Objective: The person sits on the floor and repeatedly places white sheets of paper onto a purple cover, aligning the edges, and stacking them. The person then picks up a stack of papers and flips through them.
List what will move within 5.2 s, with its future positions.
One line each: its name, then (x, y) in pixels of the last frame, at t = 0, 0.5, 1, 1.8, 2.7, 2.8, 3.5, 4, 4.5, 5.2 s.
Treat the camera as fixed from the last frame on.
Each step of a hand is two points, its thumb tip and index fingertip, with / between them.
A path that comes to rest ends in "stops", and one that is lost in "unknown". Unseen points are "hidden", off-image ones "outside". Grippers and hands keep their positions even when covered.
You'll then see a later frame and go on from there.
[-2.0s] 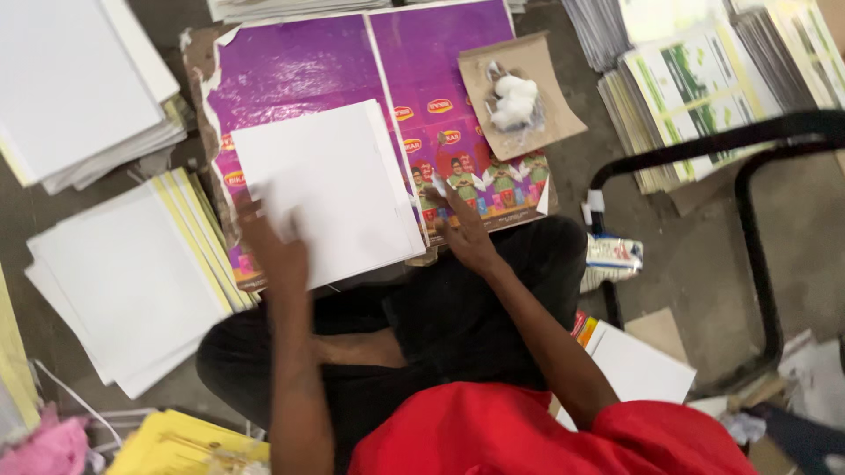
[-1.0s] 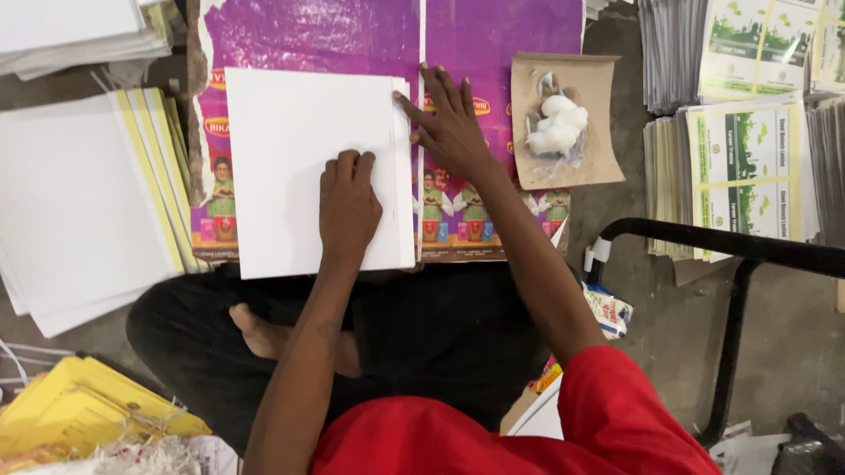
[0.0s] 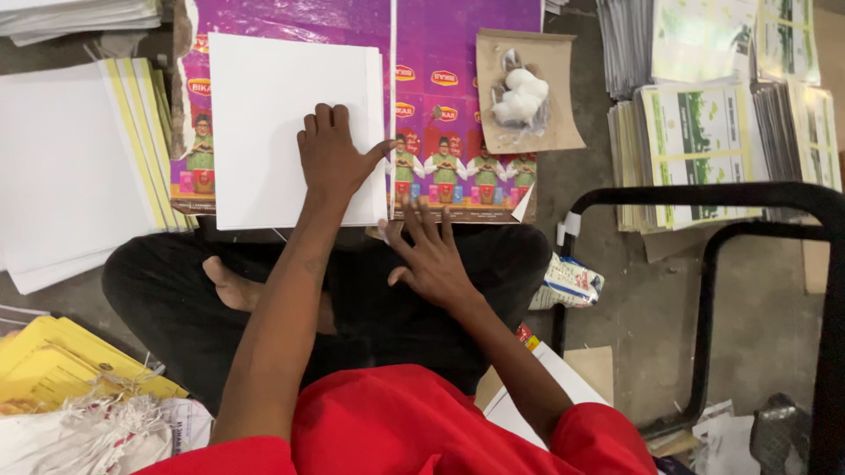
white paper sheet with yellow strip: (296, 135) (297, 141) (299, 131) (296, 124) (293, 134) (292, 134) (290, 137) (309, 137) (318, 134) (287, 155)
left hand: (394, 147)/(341, 120) (373, 151)/(343, 123) (372, 150)/(352, 127) (375, 142)/(351, 126) (364, 145)/(358, 107) (358, 144)/(358, 108) (359, 150)/(359, 117) (375, 147)/(377, 116) (303, 165)/(228, 135) (247, 190)/(201, 183)
right hand: (383, 278)/(383, 220) (416, 221)/(441, 177) (396, 164)/(418, 120) (381, 173)/(436, 123) (359, 48)/outside (361, 53)/outside (371, 212)/(414, 155) (401, 226)/(387, 191) (404, 216)/(414, 175) (414, 221)/(444, 176)

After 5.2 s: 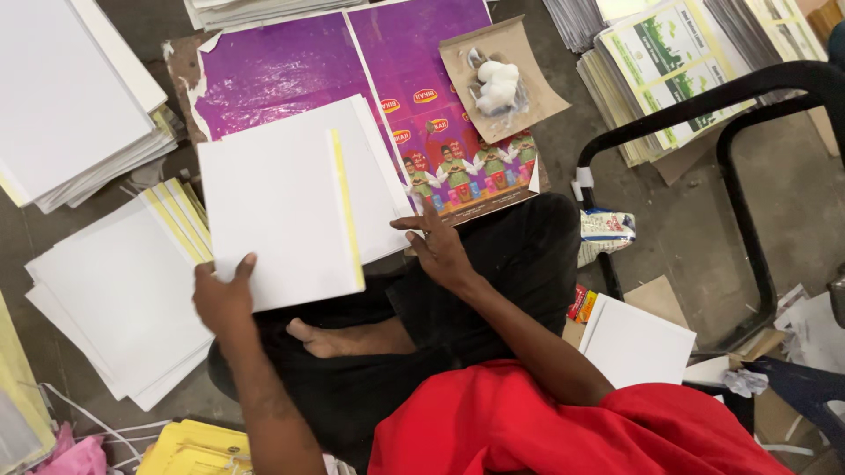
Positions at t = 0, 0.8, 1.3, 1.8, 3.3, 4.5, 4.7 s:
white paper sheet with yellow strip: (280, 215) (120, 293) stops
white paper sheet with yellow strip: (370, 178) (370, 178) (370, 178) (370, 178) (370, 178) (302, 196) (300, 198)
left hand: (256, 258)/(214, 266) (142, 348)/(108, 360) (193, 342)/(156, 347) (345, 180)/(340, 162) (333, 182)/(333, 163) (381, 175)/(326, 165) (372, 177)/(325, 164)
right hand: (410, 233)/(422, 185) (518, 139)/(517, 105) (518, 125)/(513, 111) (445, 168)/(438, 143) (418, 224)/(383, 224) (452, 216)/(422, 204) (445, 211)/(427, 193)

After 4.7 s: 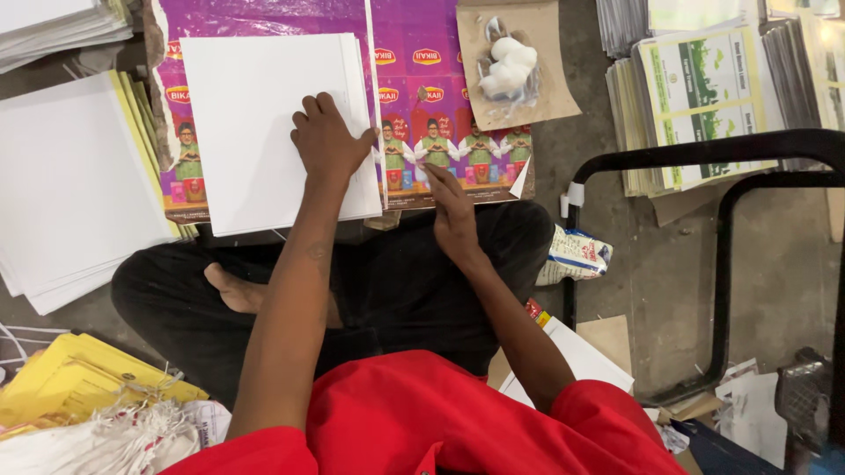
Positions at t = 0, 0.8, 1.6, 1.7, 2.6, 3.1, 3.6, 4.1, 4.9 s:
white paper sheet with yellow strip: (277, 135) (279, 125) (287, 129) (285, 128) (280, 125) (275, 142) (217, 138) (118, 137) (35, 169)
left hand: (373, 136)/(326, 108) (352, 130)/(332, 127) (345, 135)/(332, 117) (345, 134)/(332, 107) (346, 133)/(338, 101) (304, 120)/(281, 91) (198, 170)/(120, 159) (108, 199)/(44, 196) (46, 239)/outside
right hand: (437, 195)/(422, 170) (375, 152)/(398, 102) (344, 36)/outside (344, 36)/outside (360, 198)/(377, 147) (368, 218)/(359, 174) (374, 201)/(380, 166) (374, 200)/(391, 156) (377, 197)/(398, 155)

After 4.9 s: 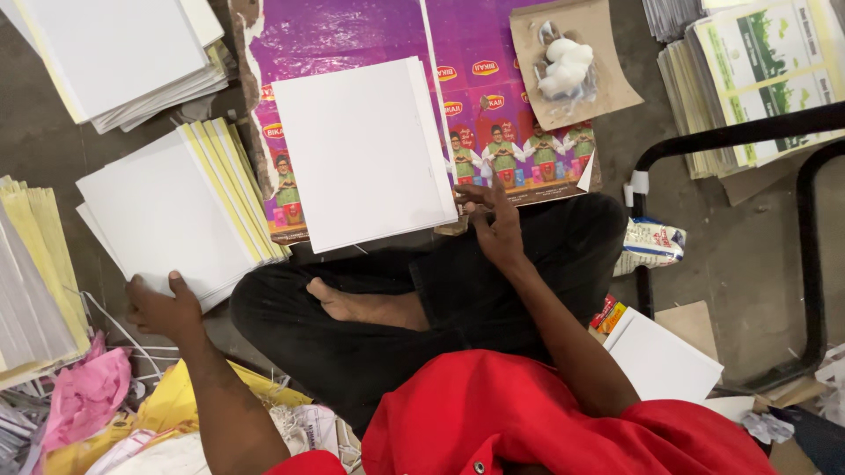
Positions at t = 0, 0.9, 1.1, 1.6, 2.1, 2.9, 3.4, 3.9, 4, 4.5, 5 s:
white paper sheet with yellow strip: (165, 218) (200, 201) stops
left hand: (178, 277)/(139, 277) (413, 150)/(417, 126) (411, 153)/(415, 127) (406, 151)/(411, 128) (424, 137)/(414, 129) (433, 147)/(409, 133) (430, 145)/(420, 145) (430, 150)/(411, 127) (429, 149)/(411, 123) (425, 148)/(424, 117) (425, 153)/(419, 126)
right hand: (469, 204)/(489, 163) (427, 78)/(416, 43) (431, 80)/(416, 51) (457, 165)/(430, 144) (476, 241)/(451, 214) (472, 172)/(489, 127) (451, 153)/(469, 103) (418, 107)/(452, 32) (413, 90)/(446, 15) (409, 72)/outside (449, 195)/(468, 130)

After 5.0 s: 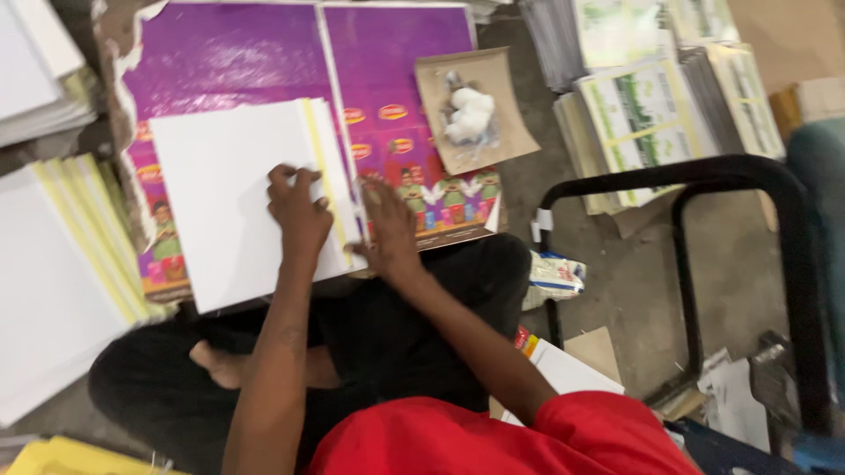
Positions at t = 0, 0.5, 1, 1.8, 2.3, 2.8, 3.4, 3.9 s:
white paper sheet with yellow strip: (251, 202) (267, 191) (288, 195) (85, 257) (66, 261) stops
left hand: (324, 206)/(317, 179) (321, 191)/(320, 167) (253, 218)/(160, 211) (33, 296)/outside (282, 216)/(280, 191) (324, 205)/(326, 181) stops
right hand: (349, 251)/(365, 188) (367, 282)/(392, 222) (389, 276)/(427, 224) (411, 253)/(419, 218) (422, 198)/(407, 165) (347, 130)/(339, 89) (363, 201)/(349, 157) (385, 315)/(383, 253)

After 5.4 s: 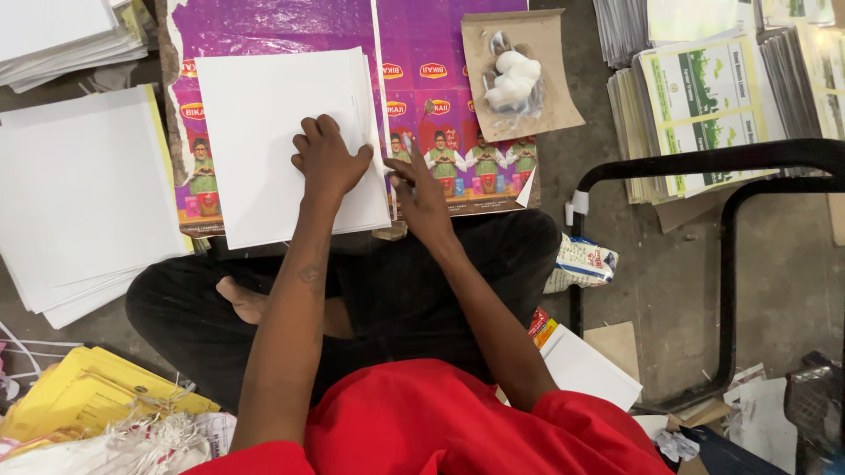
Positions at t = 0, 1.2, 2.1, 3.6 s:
white paper sheet with yellow strip: (289, 148) (280, 135) (278, 130) (236, 163)
left hand: (369, 153)/(332, 131) (355, 141)/(332, 129) (351, 144)/(345, 111) (230, 190)/(147, 174)
right hand: (392, 180)/(410, 134) (367, 139)/(397, 81) (350, 83)/(350, 26) (400, 210)/(443, 168)

